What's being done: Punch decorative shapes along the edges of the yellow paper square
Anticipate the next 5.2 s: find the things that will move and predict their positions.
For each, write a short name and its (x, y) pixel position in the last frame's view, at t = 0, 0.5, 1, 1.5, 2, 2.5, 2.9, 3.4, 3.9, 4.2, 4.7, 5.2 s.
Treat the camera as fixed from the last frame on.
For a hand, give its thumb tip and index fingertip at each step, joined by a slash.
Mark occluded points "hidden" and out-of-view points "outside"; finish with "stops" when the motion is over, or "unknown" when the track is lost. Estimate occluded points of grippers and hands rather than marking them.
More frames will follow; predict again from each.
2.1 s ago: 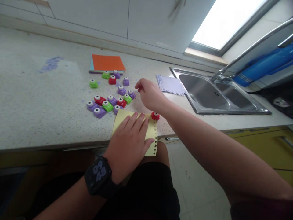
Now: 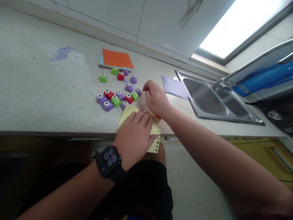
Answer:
yellow paper square: (141, 127) (140, 126) (140, 126) (140, 127) (140, 130) (137, 131) (135, 134) (134, 139) (156, 180) (155, 204) outside (140, 218)
red craft punch: (158, 117) (157, 115) (157, 115) (160, 110) (167, 110) (171, 109) stops
left hand: (157, 133)/(154, 117) (156, 133)/(153, 117) (156, 131)/(153, 115) (155, 133)/(153, 116) (155, 137)/(153, 120) (149, 142)/(151, 124) (147, 145)/(151, 126) (147, 146)/(152, 128) (141, 169)/(156, 173) (138, 190)/(154, 199) (136, 205)/outside (129, 168)/(131, 168)
right hand: (147, 91)/(144, 92) (146, 91)/(143, 92) (152, 87)/(147, 89) (157, 111)/(154, 105) (165, 112)/(163, 109) (162, 119)/(158, 119) (160, 122)/(158, 124) (158, 129)/(158, 131) (155, 170)/(156, 175) (151, 194)/(157, 198) outside (162, 125)/(162, 126)

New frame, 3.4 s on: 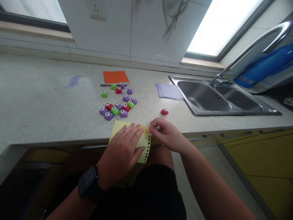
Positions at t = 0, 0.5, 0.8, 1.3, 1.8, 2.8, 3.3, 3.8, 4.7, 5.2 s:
yellow paper square: (130, 141) (142, 167) (138, 182) outside (127, 193) (116, 174) (116, 180) (111, 175) (110, 140) (106, 144)
left hand: (143, 146)/(145, 130) (131, 160)/(140, 160) (126, 174)/(135, 176) (123, 182)/(129, 189) (119, 157)/(121, 158) (128, 148)/(126, 143) (128, 153)/(129, 146) (116, 139)/(118, 128) (101, 152)/(103, 150) (88, 153)/(99, 148)
right hand: (151, 130)/(151, 132) (142, 160)/(142, 163) (137, 176)/(139, 176) (136, 190)/(139, 196) (150, 125)/(151, 126) (128, 145)/(130, 151) (130, 149)/(132, 153) (123, 167)/(130, 160) (135, 143)/(131, 149) (126, 148)/(130, 151)

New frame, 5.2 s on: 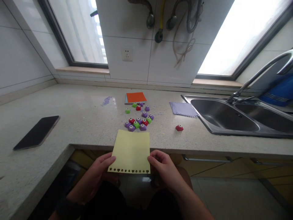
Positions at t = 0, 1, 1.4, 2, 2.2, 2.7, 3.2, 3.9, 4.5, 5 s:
yellow paper square: (131, 151) (119, 122) (116, 116) (117, 116) (117, 117) (116, 116) (114, 114) stops
red craft punch: (179, 128) (178, 127) (160, 114) (150, 109) (150, 109) (150, 109) (151, 109) (150, 111) (152, 113) (152, 115)
left hand: (119, 156)/(124, 155) (116, 126)/(118, 124) (114, 120)/(115, 118) (114, 120)/(116, 119) (114, 120)/(115, 118) (113, 118)/(114, 117) stops
right hand: (147, 157)/(149, 161) (177, 126)/(176, 125) (159, 114)/(159, 113) (152, 108)/(153, 109) (152, 112)/(154, 114) (152, 117)/(152, 116) (153, 111)/(152, 108) (151, 113)/(150, 111) (153, 116)/(153, 114) (154, 115)/(152, 115)

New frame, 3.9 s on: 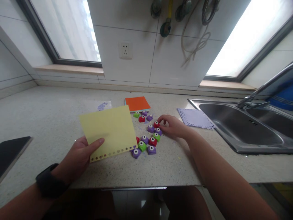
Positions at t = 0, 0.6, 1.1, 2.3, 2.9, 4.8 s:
yellow paper square: (109, 133) (113, 133) (112, 133) (111, 133) (111, 131) (113, 127)
red craft punch: (157, 125) (160, 128) (161, 131) hidden (160, 130) hidden
green craft punch: (156, 137) (156, 137) (156, 137) (157, 138) (164, 146) (154, 134)
left hand: (106, 140)/(107, 135) (107, 140)/(110, 134) (106, 140)/(110, 135) (107, 141)/(109, 137) (108, 141)/(109, 137) (114, 131)/(116, 136)
right hand: (159, 126)/(157, 124) (162, 132)/(161, 128) (163, 131)/(160, 130) (157, 142)/(154, 139) (164, 149)/(160, 141) (148, 143)/(155, 127)

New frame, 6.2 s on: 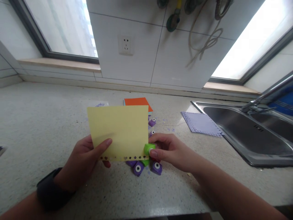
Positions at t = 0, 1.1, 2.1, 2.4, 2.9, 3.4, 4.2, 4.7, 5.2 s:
right hand: (149, 155)/(146, 150) (151, 151)/(147, 149) (149, 150)/(147, 151) (149, 150)/(147, 152) (148, 150)/(147, 152) (149, 152)/(147, 151) (146, 158)/(151, 153) (146, 163)/(155, 154) (151, 150)/(152, 148)

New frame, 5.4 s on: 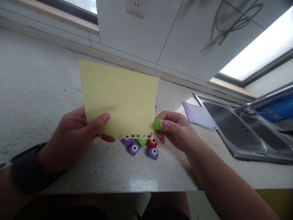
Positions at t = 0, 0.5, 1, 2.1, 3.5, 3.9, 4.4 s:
yellow paper square: (119, 102) (121, 105) (128, 114) (135, 130) (146, 106) (145, 107) (143, 109)
green craft punch: (159, 125) (168, 109) (167, 111) hidden hidden hidden hidden
left hand: (112, 115)/(112, 113) (111, 116)/(113, 112) (114, 121)/(117, 113) (119, 123)/(120, 113) (118, 123)/(121, 137) (117, 125)/(121, 137) (116, 125)/(119, 139)
right hand: (160, 123)/(157, 125) (169, 103)/(166, 109) (165, 108)/(165, 113) (160, 112)/(156, 116) (164, 107)/(162, 111) (163, 107)/(161, 112) (161, 108)/(159, 113)

